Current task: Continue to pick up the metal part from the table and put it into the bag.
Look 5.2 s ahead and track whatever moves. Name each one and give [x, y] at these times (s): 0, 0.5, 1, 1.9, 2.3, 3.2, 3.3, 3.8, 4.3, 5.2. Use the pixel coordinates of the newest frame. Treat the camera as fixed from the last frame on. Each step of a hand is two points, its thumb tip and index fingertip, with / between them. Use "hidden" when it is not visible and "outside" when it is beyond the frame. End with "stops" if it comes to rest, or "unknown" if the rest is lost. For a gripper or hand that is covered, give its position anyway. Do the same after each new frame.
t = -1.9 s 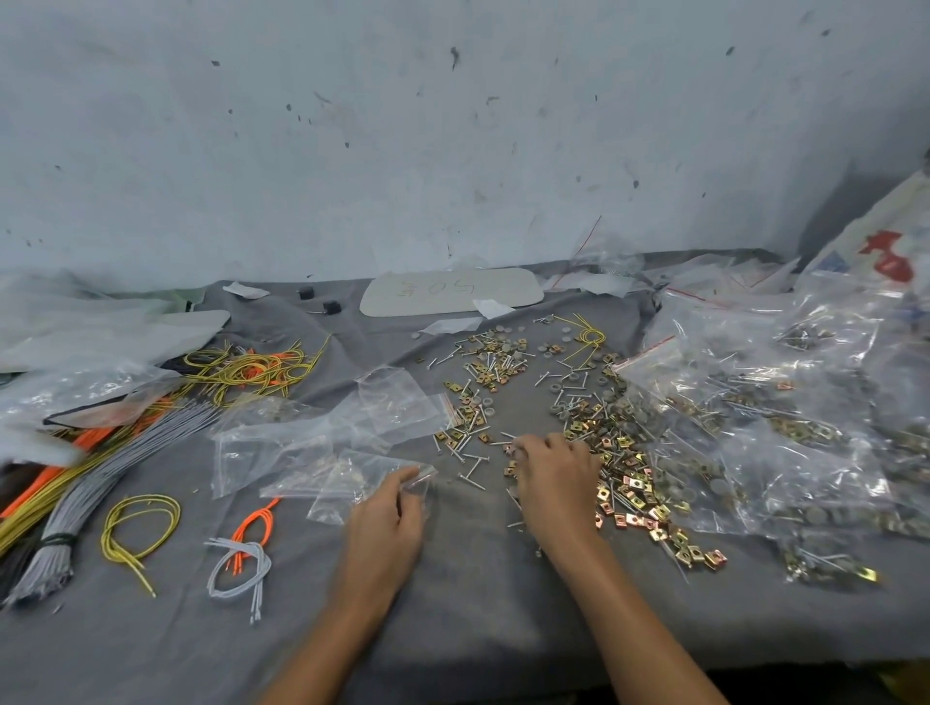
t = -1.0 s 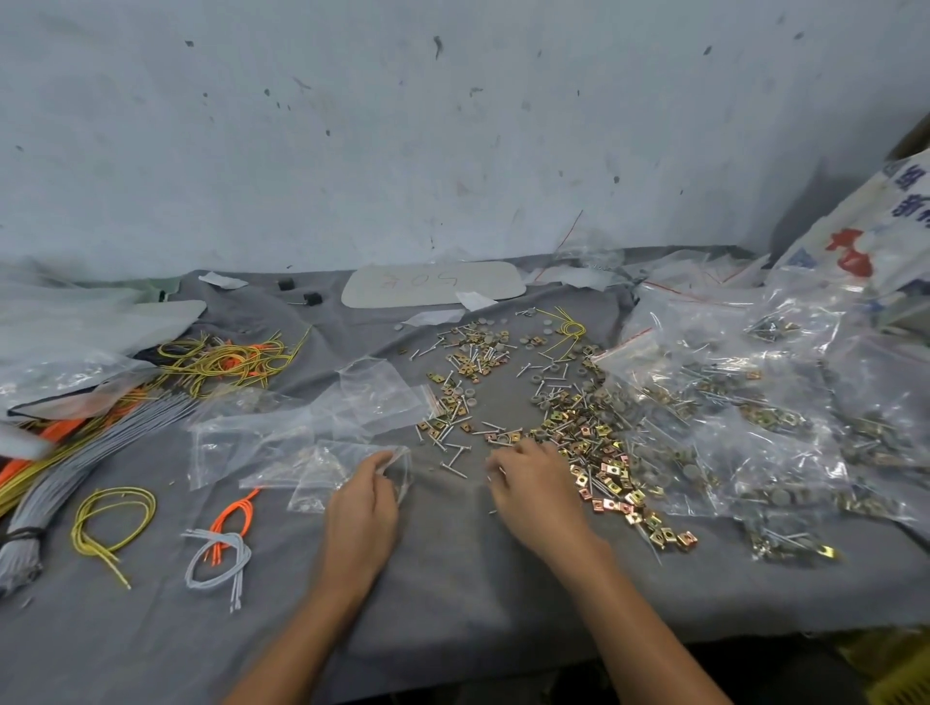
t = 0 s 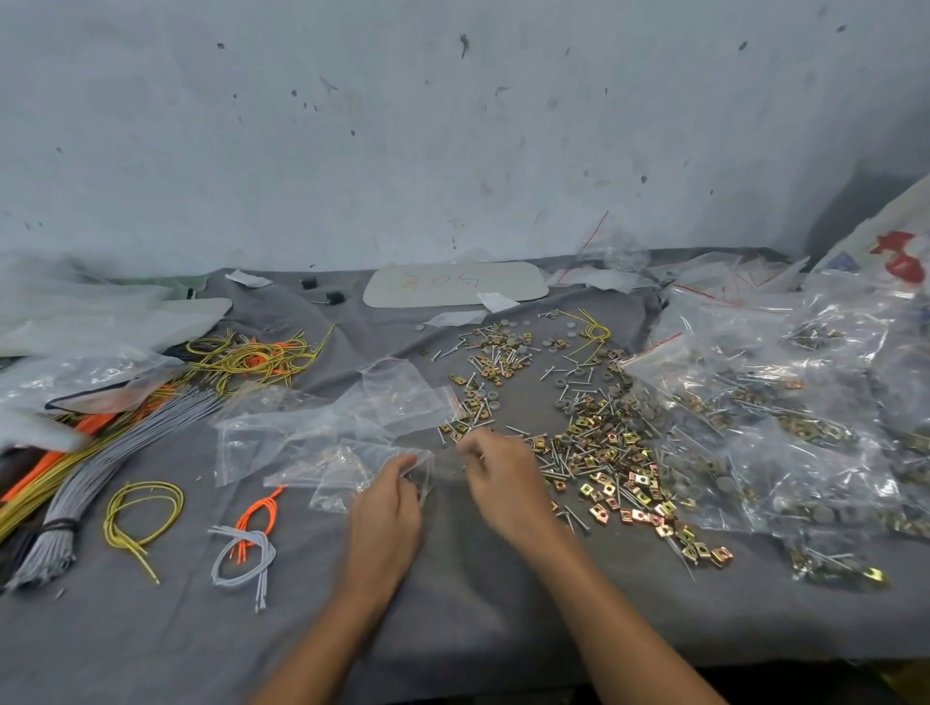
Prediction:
clear zip bag with metal parts: [371, 483] [369, 480] [369, 480] [367, 479] [362, 480] [361, 481] [361, 482] [396, 472] [444, 510] [479, 632]
left hand: [399, 480]/[413, 457] [401, 480]/[415, 453] [402, 480]/[416, 453] [395, 479]/[409, 455] [394, 476]/[402, 450] [398, 482]/[405, 452] [398, 483]/[406, 452] [388, 477]/[401, 429] [414, 519]/[407, 505] [449, 546]/[462, 534]
right hand: [472, 459]/[458, 456] [527, 432]/[526, 442] [528, 444]/[531, 448] [423, 489]/[417, 495] [435, 483]/[425, 485] [490, 396]/[491, 414] [472, 411]/[469, 423] [416, 457]/[427, 437] [464, 418]/[434, 425] [469, 549]/[459, 507]

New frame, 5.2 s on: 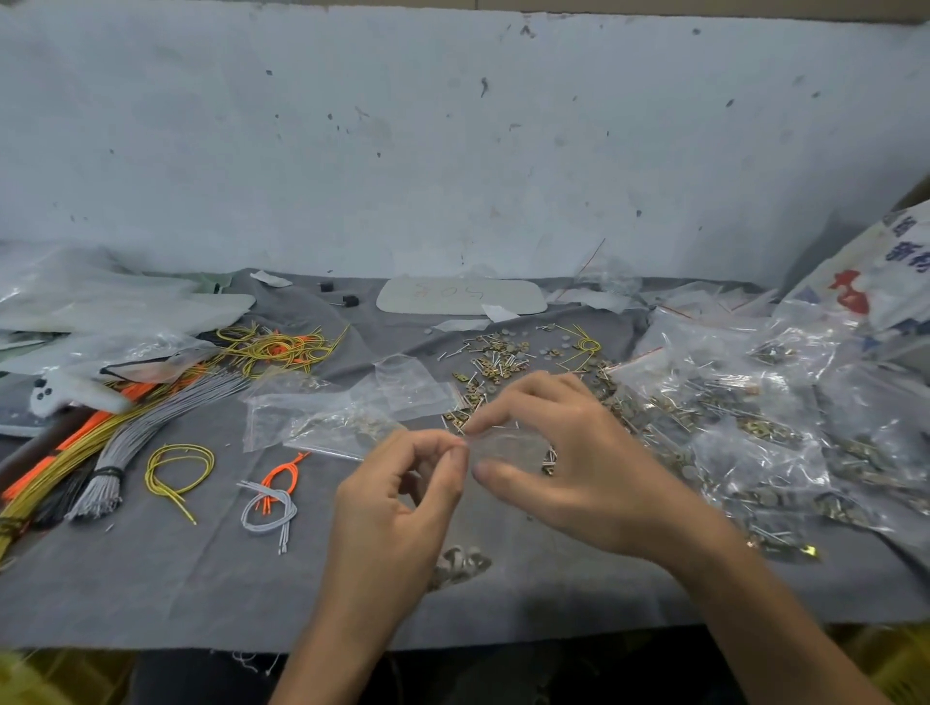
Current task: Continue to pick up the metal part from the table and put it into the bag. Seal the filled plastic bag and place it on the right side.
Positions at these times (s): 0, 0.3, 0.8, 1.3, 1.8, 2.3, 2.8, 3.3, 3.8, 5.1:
clear zip bag with metal parts: [480, 516] [491, 533] [503, 538] [520, 553] [580, 516] hidden hidden hidden hidden hidden
clear zip bag with red seal line: [410, 398] [410, 398] [410, 398] [410, 398] [410, 398] [410, 398] [411, 387] [434, 458] [420, 489] [373, 480]
left hand: [461, 455]/[470, 451] [469, 473]/[478, 470] [469, 477]/[475, 476] [474, 489]/[477, 488] [517, 481]/[526, 455] [411, 467]/[422, 457] [423, 400]/[432, 396] [425, 491]/[440, 475] [434, 511]/[441, 492] [392, 482]/[403, 468]
right hand: [474, 463]/[468, 436] [482, 472]/[487, 467] [534, 477]/[540, 479] [608, 513]/[615, 519] [598, 521]/[594, 537] [814, 345]/[852, 341] [492, 497]/[487, 468] [476, 465]/[470, 474] [442, 492]/[440, 504] [458, 479]/[437, 477]

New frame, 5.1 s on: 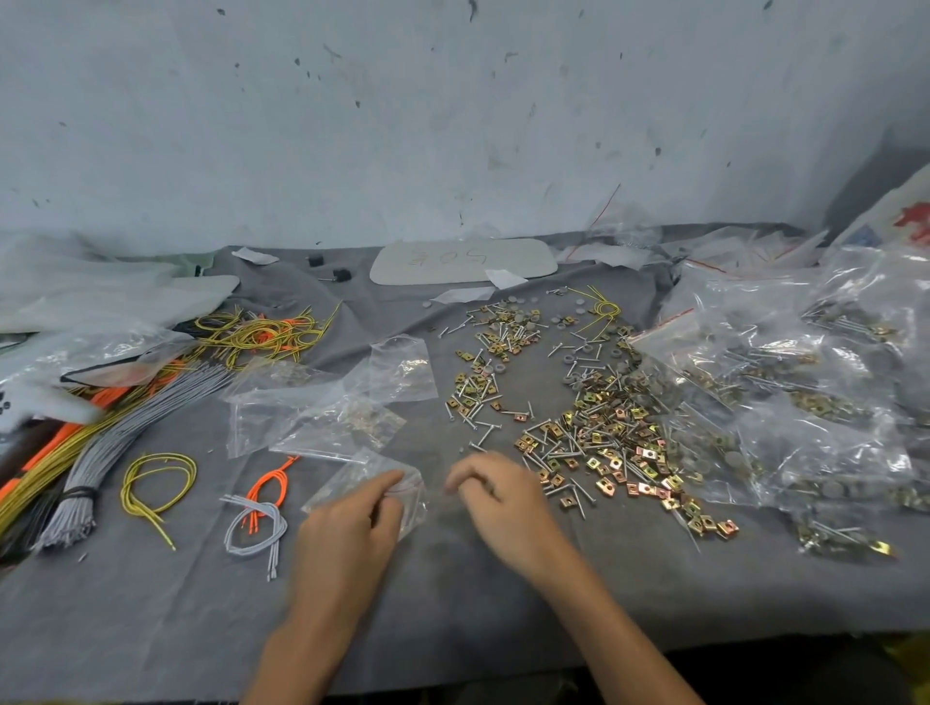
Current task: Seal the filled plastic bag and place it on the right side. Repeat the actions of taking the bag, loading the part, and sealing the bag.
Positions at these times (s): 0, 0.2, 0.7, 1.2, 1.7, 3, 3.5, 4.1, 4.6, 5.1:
small bunch of silver screws: [485, 435] [480, 435] [465, 448] [447, 464] [426, 481] hidden hidden hidden hidden hidden
silver screws: hidden hidden hidden hidden hidden hidden [507, 488] [428, 491] [415, 484] hidden
left hand: [388, 496]/[402, 474] [412, 496]/[423, 468] [416, 492]/[426, 457] [425, 488]/[425, 465] [414, 490]/[426, 458] [408, 498]/[418, 454] stops
right hand: [465, 484]/[441, 484] [474, 443]/[480, 420] [509, 438]/[503, 418] [514, 436]/[506, 423] [443, 482]/[436, 496] [458, 495]/[443, 491] [521, 482]/[525, 480] [446, 485]/[457, 494] [425, 488]/[421, 478] [546, 484]/[552, 492]

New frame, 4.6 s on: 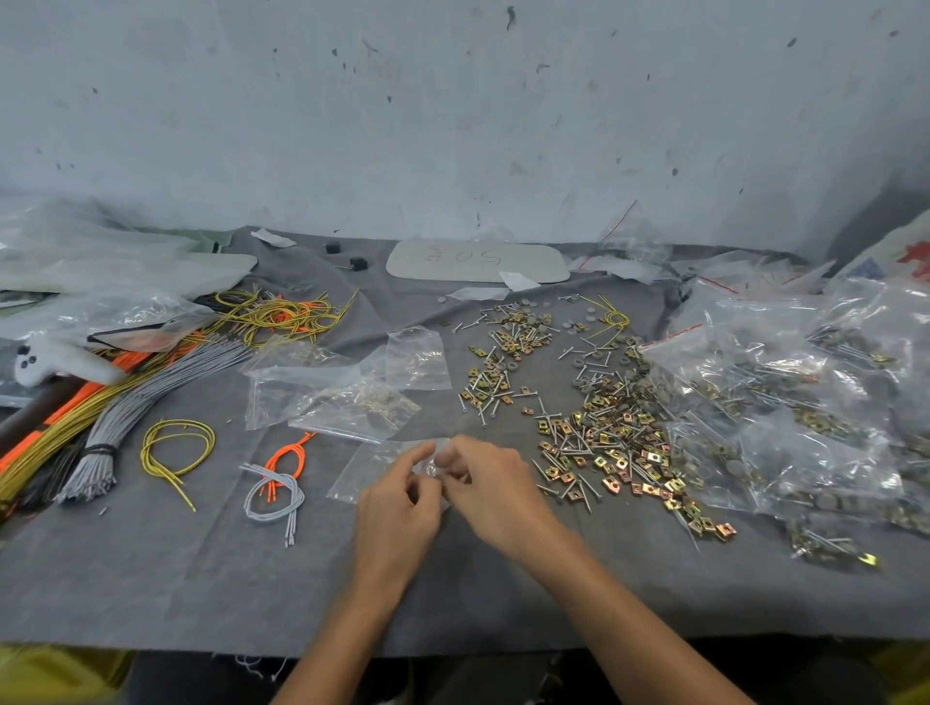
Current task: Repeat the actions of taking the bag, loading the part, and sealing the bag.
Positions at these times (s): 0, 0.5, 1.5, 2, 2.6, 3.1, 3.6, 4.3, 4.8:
small bunch of brass clips: hidden hidden hidden hidden [530, 413] hidden hidden [468, 451] [466, 449]
right hand: [443, 471]/[438, 461] [556, 477]/[561, 485] unknown

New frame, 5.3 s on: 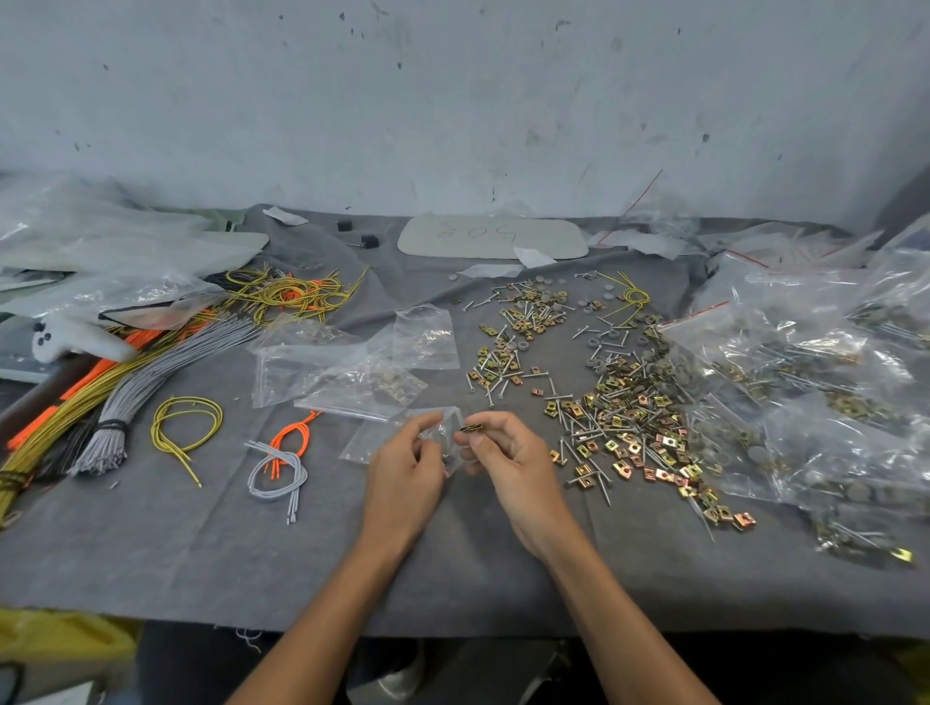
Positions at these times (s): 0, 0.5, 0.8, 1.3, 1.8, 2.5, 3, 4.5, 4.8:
clear zip bag with red seal line: [404, 439] [405, 438] [409, 439] [406, 439] [421, 420] stops
small bunch of brass clips: [474, 427] [449, 464] hidden hidden hidden hidden hidden hidden hidden
brass clips: hidden hidden hidden hidden [468, 420] [472, 420] [477, 418] [453, 441] hidden
small gray round cap: hidden hidden hidden hidden hidden hidden hidden [517, 389] [451, 413]
left hand: [430, 443]/[446, 413] [430, 446]/[447, 413] [433, 444]/[447, 413] [433, 444]/[449, 415] [449, 414]/[461, 393] [436, 420]/[458, 403] stops
right hand: [473, 437]/[466, 425] [474, 442]/[463, 427] [556, 445]/[548, 436] [551, 439]/[549, 438] [479, 419]/[477, 416] [478, 426]/[471, 403] [486, 422]/[480, 406] [518, 388]/[519, 389] [453, 417]/[456, 410]

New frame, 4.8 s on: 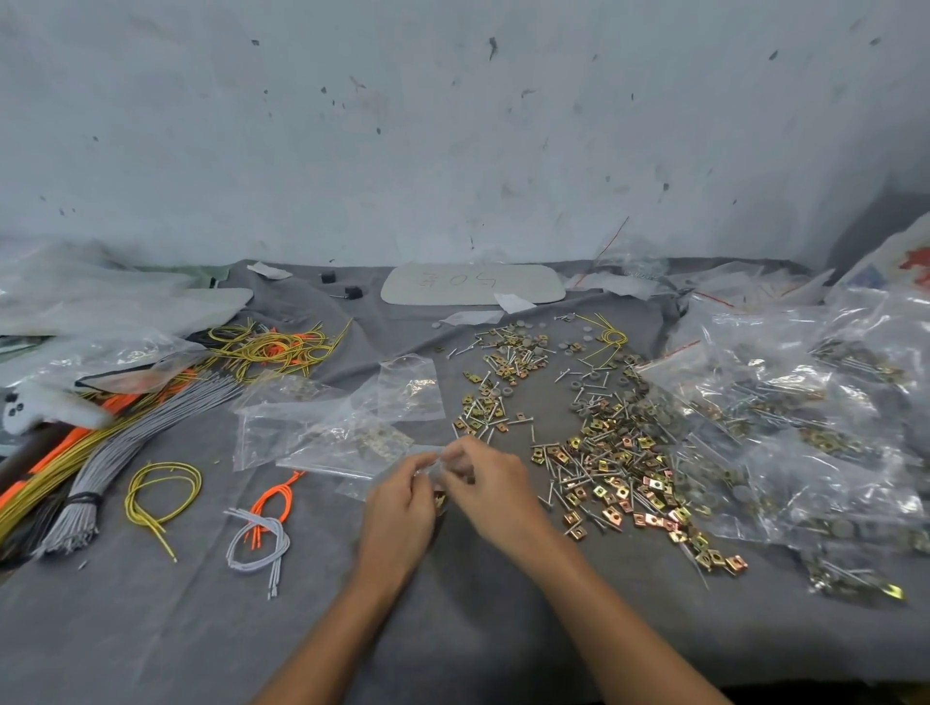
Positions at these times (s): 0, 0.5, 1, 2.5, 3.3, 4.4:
left hand: [421, 476]/[443, 456] [421, 473]/[441, 452] [420, 471]/[435, 449] [427, 475]/[430, 470] unknown
right hand: [440, 471]/[442, 463] [524, 403]/[528, 406] [458, 457]/[456, 461] [464, 490]/[440, 475] unknown

